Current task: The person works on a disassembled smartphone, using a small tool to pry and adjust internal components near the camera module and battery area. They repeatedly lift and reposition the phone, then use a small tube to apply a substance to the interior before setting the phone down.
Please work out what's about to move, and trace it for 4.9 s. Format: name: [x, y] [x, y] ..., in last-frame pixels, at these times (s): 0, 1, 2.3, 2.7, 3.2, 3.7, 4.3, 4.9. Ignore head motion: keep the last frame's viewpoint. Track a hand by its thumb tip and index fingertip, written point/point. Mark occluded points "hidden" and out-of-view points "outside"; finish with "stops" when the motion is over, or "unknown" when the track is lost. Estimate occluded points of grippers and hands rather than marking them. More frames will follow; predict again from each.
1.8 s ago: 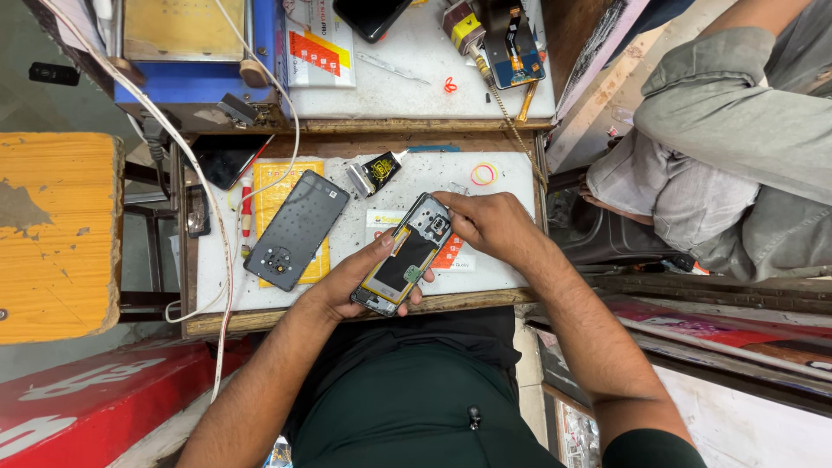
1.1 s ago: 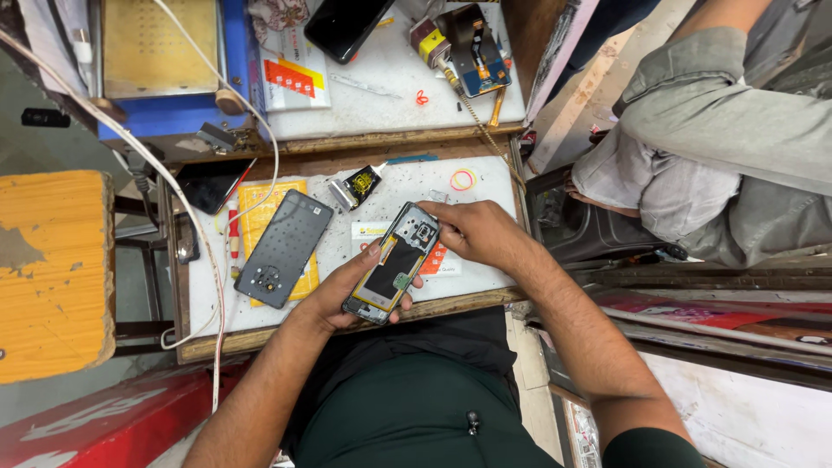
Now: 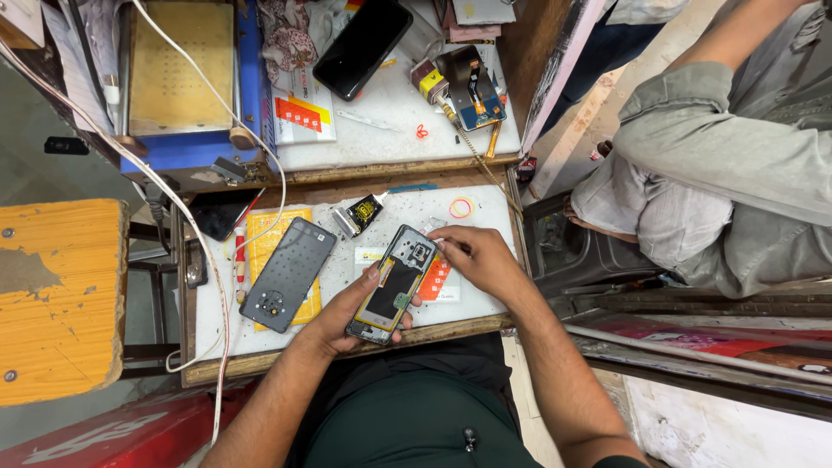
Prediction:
left hand: [375, 260]/[414, 265] [405, 286]/[415, 265] stops
right hand: [442, 248]/[434, 235] [433, 234]/[429, 224] [435, 243]/[430, 235] [437, 245]/[432, 235] [438, 248]/[434, 237] [441, 252]/[435, 239] [453, 249]/[443, 233] [444, 246]/[441, 236]

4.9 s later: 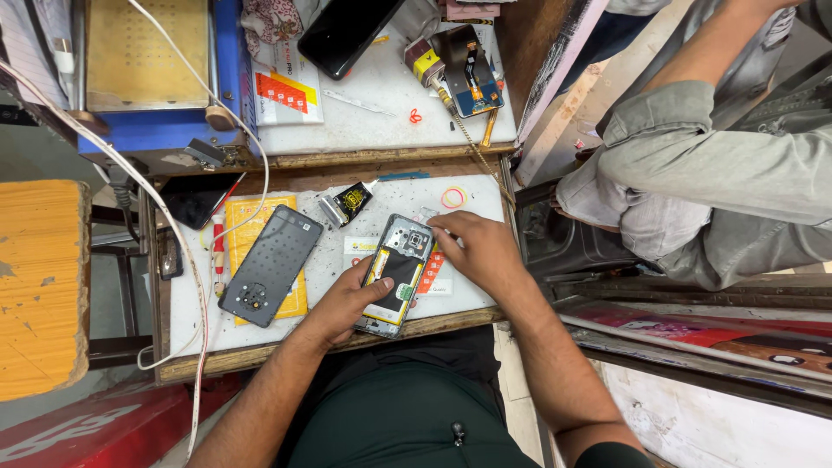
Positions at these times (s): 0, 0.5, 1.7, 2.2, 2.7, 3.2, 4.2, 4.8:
small thin pry tool: [452, 238] hidden [445, 235] [446, 237] hidden hidden [433, 227] hidden
right hand: [437, 234]/[433, 224] [429, 232]/[426, 224] [434, 232]/[432, 222] [434, 234]/[432, 226] [432, 235]/[436, 226] [431, 232]/[438, 232] [420, 225]/[421, 216] [425, 230]/[423, 220]

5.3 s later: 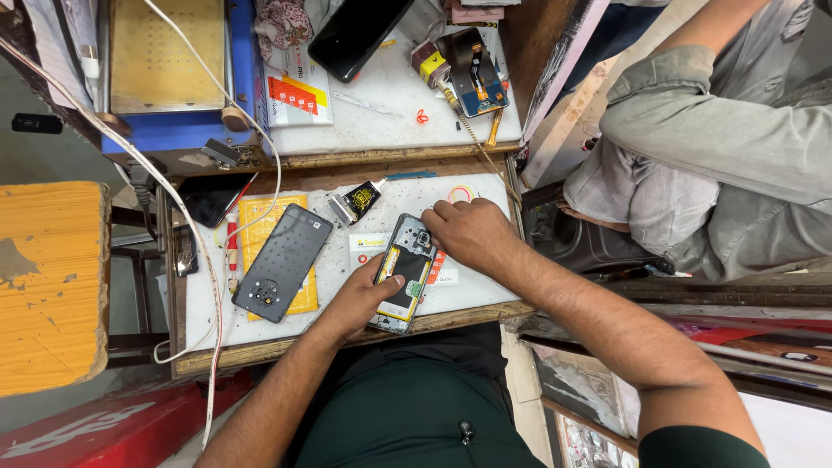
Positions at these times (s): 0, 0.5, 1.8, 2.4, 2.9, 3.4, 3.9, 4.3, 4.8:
opened smartphone with exposed battery: [402, 273] [402, 271] [403, 270] [401, 270] [403, 271] [405, 270] [418, 258] [399, 250] [402, 252]
small thin pry tool: hidden [462, 233] hidden hidden hidden hidden [455, 251] [459, 257] [537, 270]
left hand: [406, 277]/[416, 258] [403, 274]/[412, 254] [403, 276]/[411, 255] [404, 275]/[412, 253] [405, 276]/[412, 255] [404, 276]/[411, 257] [413, 289]/[407, 256] [394, 279]/[389, 251] [396, 262]/[405, 231]
right hand: [435, 240]/[435, 221] [451, 234]/[447, 217] [436, 252]/[429, 215] [435, 251]/[426, 216] [437, 252]/[429, 217] [444, 248]/[437, 232] [439, 244]/[443, 245] [451, 248]/[453, 248] [522, 263]/[521, 262]

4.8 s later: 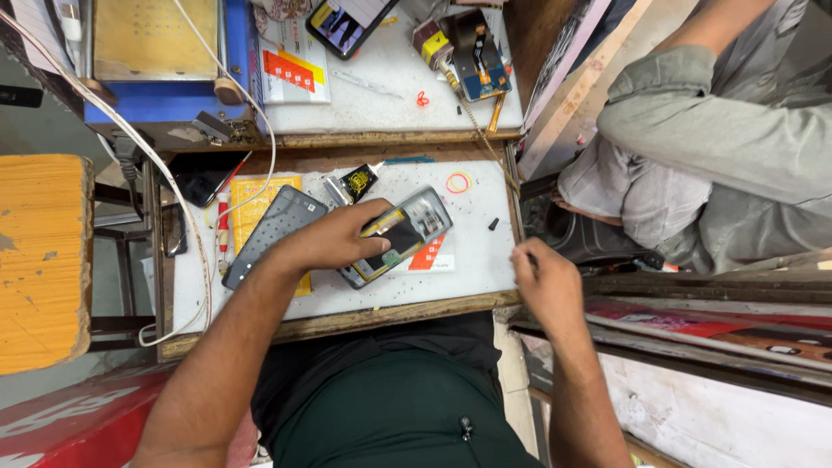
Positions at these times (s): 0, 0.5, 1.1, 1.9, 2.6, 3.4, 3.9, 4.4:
left hand: [390, 247]/[401, 217] [390, 240]/[412, 210] [334, 305]/[333, 297] [340, 309]/[338, 302] [356, 308]/[353, 302] [348, 305]/[351, 301] [356, 303]/[349, 306] [407, 340]/[432, 283]
right hand: [517, 252]/[516, 252] [480, 303]/[490, 293] [509, 265]/[527, 235] [525, 237]/[511, 229] [454, 287]/[459, 262] [449, 284]/[460, 255] [446, 284]/[458, 253] [445, 276]/[462, 242]

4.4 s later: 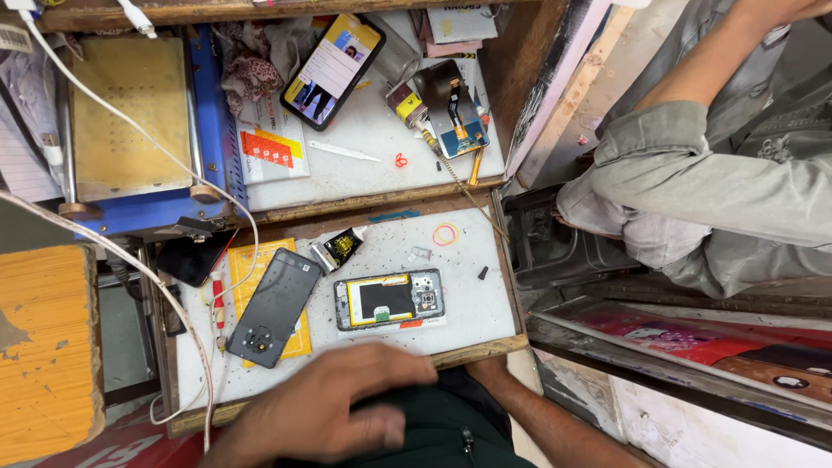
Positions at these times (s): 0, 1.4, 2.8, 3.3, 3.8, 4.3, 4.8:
left hand: [392, 430]/[414, 368] [367, 319]/[355, 279] stops
right hand: [441, 322]/[456, 286] [426, 276]/[410, 272] [401, 277]/[406, 273] [403, 275]/[399, 272] [405, 277]/[399, 271] [413, 278]/[398, 273] [415, 280]/[395, 273]

